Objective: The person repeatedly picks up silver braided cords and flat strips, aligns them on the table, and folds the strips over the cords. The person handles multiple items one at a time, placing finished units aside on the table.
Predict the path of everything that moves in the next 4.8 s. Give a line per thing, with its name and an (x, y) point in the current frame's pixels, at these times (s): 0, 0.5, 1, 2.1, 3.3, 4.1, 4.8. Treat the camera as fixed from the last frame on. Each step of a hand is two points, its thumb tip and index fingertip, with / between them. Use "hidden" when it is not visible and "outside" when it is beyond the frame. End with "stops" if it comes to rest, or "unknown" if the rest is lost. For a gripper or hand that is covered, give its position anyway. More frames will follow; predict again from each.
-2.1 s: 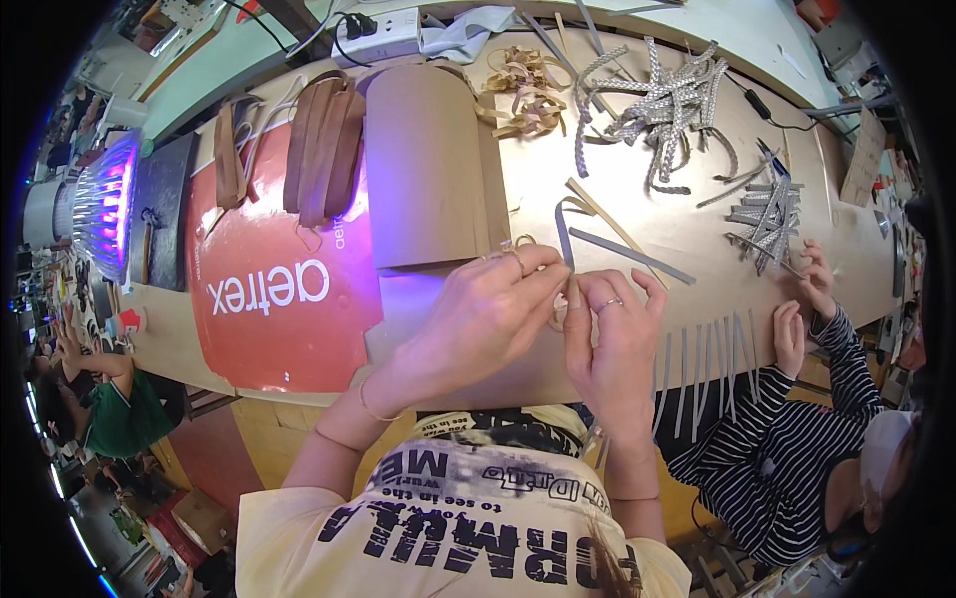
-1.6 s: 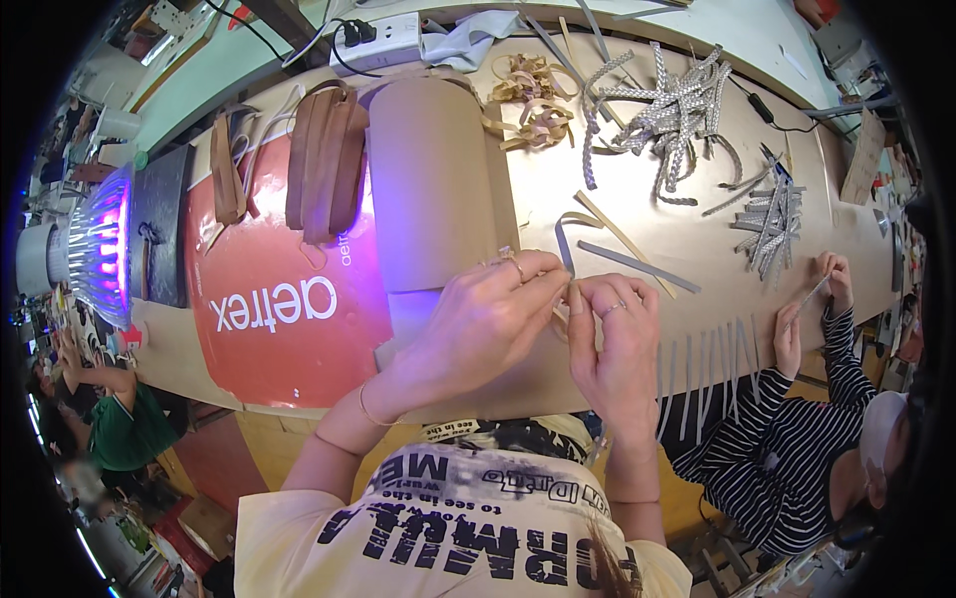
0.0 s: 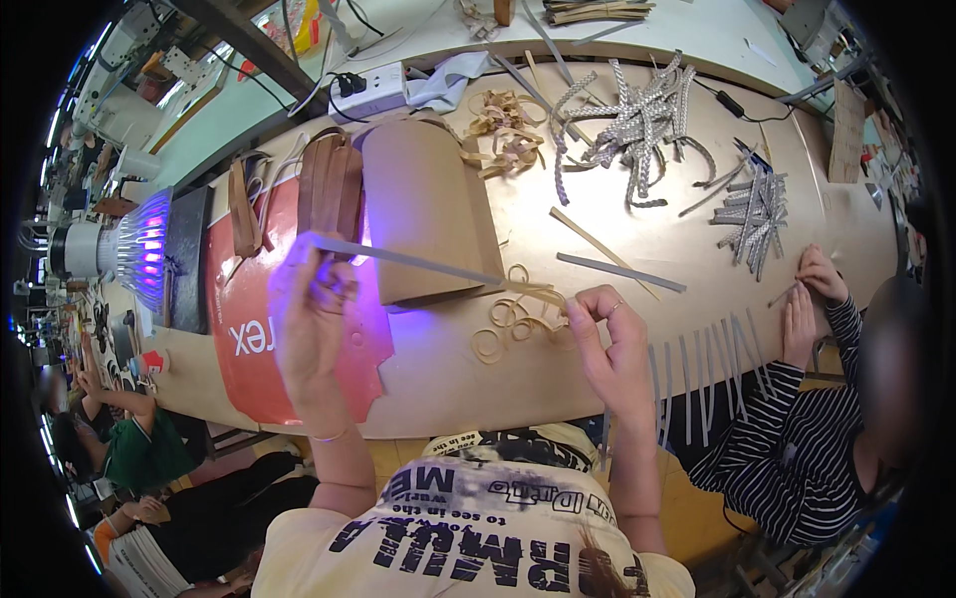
flat gray strip: (418, 263) (266, 256) hidden (644, 387) hidden hidden hidden
tan backing paper strip: (538, 293) (547, 301) (555, 323) (555, 323) hidden hidden hidden
small bunch of tan paper curls: (505, 323) (505, 323) (505, 323) (505, 323) (541, 224) (494, 94) hidden
wad of tan paper scraps: (503, 133) (503, 133) (503, 133) (503, 133) (503, 133) (485, 110) (451, 97)
left hand: (302, 252)/(321, 240) (197, 288)/(215, 261) (508, 433)/(534, 438) (607, 393)/(639, 377) (434, 348)/(429, 322) (434, 240)/(443, 206) (411, 63)/(444, 50)
right hand: (569, 308)/(574, 317) (490, 332)/(510, 322) (599, 477)/(615, 444) (645, 392)/(638, 406) (535, 224)/(539, 209) (499, 68)/(499, 84) (422, 31)/(450, 2)

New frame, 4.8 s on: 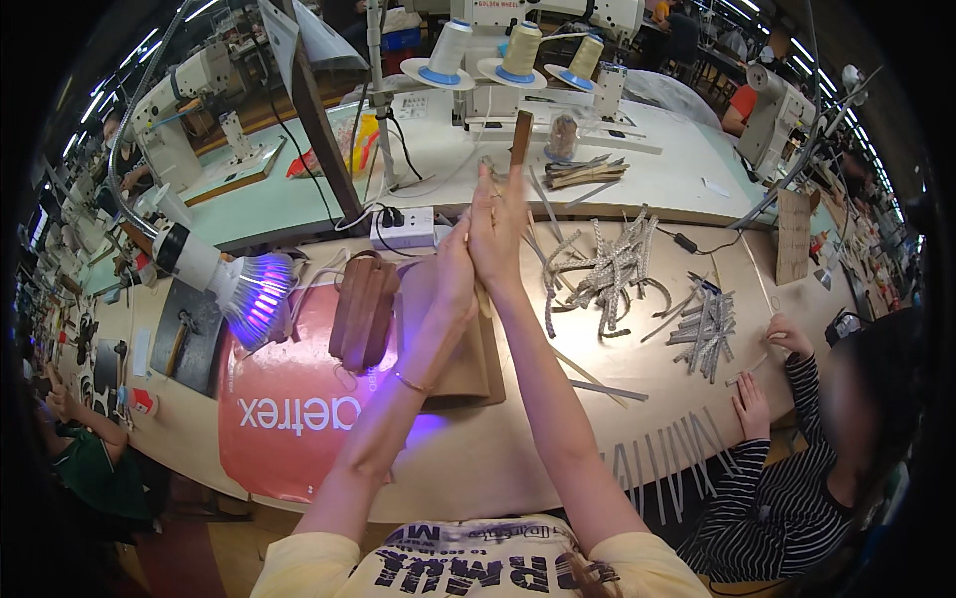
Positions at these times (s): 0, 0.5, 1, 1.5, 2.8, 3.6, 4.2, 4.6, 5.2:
left hand: (456, 216)/(476, 207) (438, 194)/(467, 181) (447, 204)/(474, 179) (446, 207)/(476, 179) (497, 225)/(478, 232) (521, 289)/(534, 260) (745, 572)/(756, 553) (546, 483)/(551, 447) (518, 469)/(518, 435)
right hand: (471, 194)/(488, 171) (475, 147)/(483, 131) (490, 156)/(517, 126) (482, 178)/(518, 143) (627, 407)/(624, 403) (634, 347)/(644, 333) (599, 355)/(608, 342) (640, 298)/(642, 300) (642, 237)/(650, 245)

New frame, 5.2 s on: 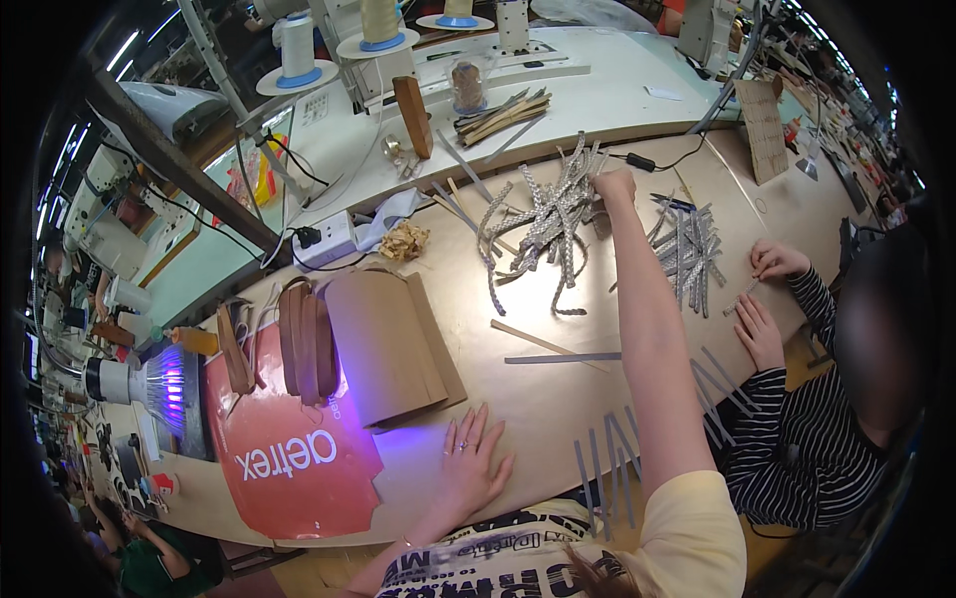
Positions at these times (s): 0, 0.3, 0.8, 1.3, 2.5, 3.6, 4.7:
silver braided cord: (592, 182) (660, 183) (692, 379) (708, 380) (711, 380) (565, 393) (573, 388)
left hand: (509, 458)/(499, 425) (506, 448)/(501, 418) (653, 363)/(641, 332) (672, 376)/(659, 345) (666, 398)/(666, 368) (504, 424)/(496, 411) (544, 458)/(530, 413)
right hand: (591, 168)/(603, 173) (663, 185)/(660, 189) (695, 377)/(696, 370) (704, 376)/(720, 361) (698, 381)/(715, 363) (609, 381)/(613, 378) (596, 476)/(613, 471)

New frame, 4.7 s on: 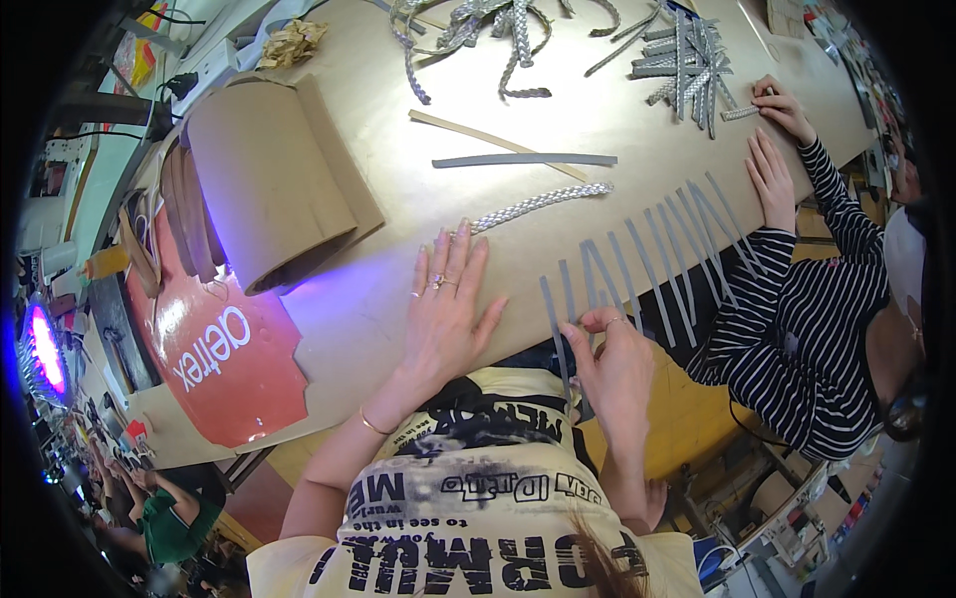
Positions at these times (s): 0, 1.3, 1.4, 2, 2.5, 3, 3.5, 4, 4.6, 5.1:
silver braided cord: (535, 203) (516, 209) (516, 209) (516, 209) (522, 210) stops
flat gray strip: (574, 321) (513, 304) (537, 288) (487, 235) (505, 224) (502, 225) (504, 224) (511, 219) (509, 217) (521, 215)
left hand: (501, 301)/(478, 240) (485, 312)/(486, 299) (487, 309)/(489, 296) (452, 284)/(444, 254) (453, 291)/(450, 256) (452, 292)/(450, 258) (456, 287)/(451, 247) (451, 291)/(448, 250) (453, 292)/(448, 249) (495, 304)/(493, 249)
right hand: (569, 327)/(592, 320) (527, 332)/(533, 297) (534, 304)/(542, 257) (486, 244)/(499, 242) (476, 234)/(491, 234) (474, 232)/(489, 231) (473, 233)/(486, 230) (493, 225)/(510, 226) (487, 224)/(505, 225) (504, 221)/(524, 218)

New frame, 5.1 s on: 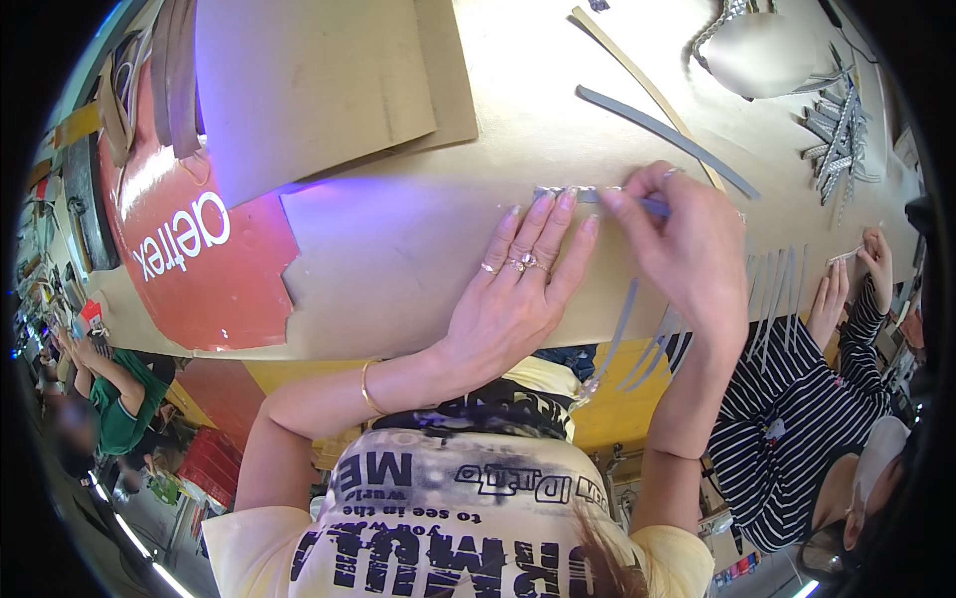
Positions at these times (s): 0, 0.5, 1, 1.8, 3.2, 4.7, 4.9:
silver braided cord: (635, 193) (634, 190) (634, 191) (579, 195) (602, 199) (531, 212) (531, 207)
flat gray strip: (645, 205) (637, 197) (638, 198) (579, 203) (603, 205) (532, 218) (532, 213)
left hand: (558, 280)/(586, 220) (556, 268)/(574, 218) (570, 250)/(581, 198) (553, 282)/(533, 191) (567, 273)/(581, 196) (542, 300)/(537, 216) (544, 292)/(541, 210)
right hand: (617, 196)/(637, 202) (635, 191)/(653, 200) (637, 191)/(649, 200) (590, 199)/(608, 207) (637, 206)/(653, 221) (599, 223)/(614, 234) (618, 221)/(627, 232)

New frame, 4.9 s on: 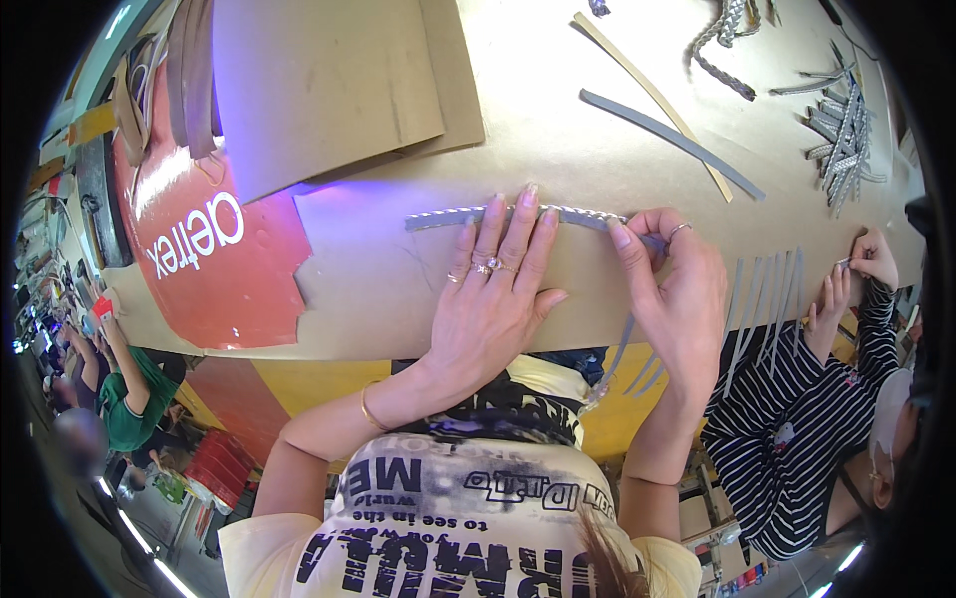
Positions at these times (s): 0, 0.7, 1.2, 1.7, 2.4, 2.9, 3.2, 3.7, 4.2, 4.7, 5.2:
silver braided cord: (538, 211) (539, 212) (542, 212) (524, 213) (522, 213) (522, 212) (519, 212) (518, 213) (515, 210) (531, 206) (516, 202)
flat gray strip: (538, 217) (539, 216) (542, 217) (524, 219) (521, 219) (521, 216) (518, 216) (518, 217) (515, 214) (531, 211) (517, 207)
left hand: (551, 296)/(546, 214) (558, 295)/(570, 218) (566, 291)/(588, 220) (570, 291)/(579, 218) (570, 296)/(596, 228) (573, 291)/(599, 226) (579, 289)/(606, 227) (579, 287)/(614, 231) (579, 280)/(604, 224) (497, 278)/(451, 194) (466, 256)/(392, 188)
right hand: (622, 224)/(631, 235) (617, 218)/(626, 231) (627, 242)/(639, 246) (635, 241)/(642, 245) (630, 239)/(638, 244) (650, 234)/(659, 239) (647, 238)/(655, 242) (645, 237)/(653, 241) (595, 277)/(626, 220) (600, 271)/(634, 217) (617, 252)/(649, 213)

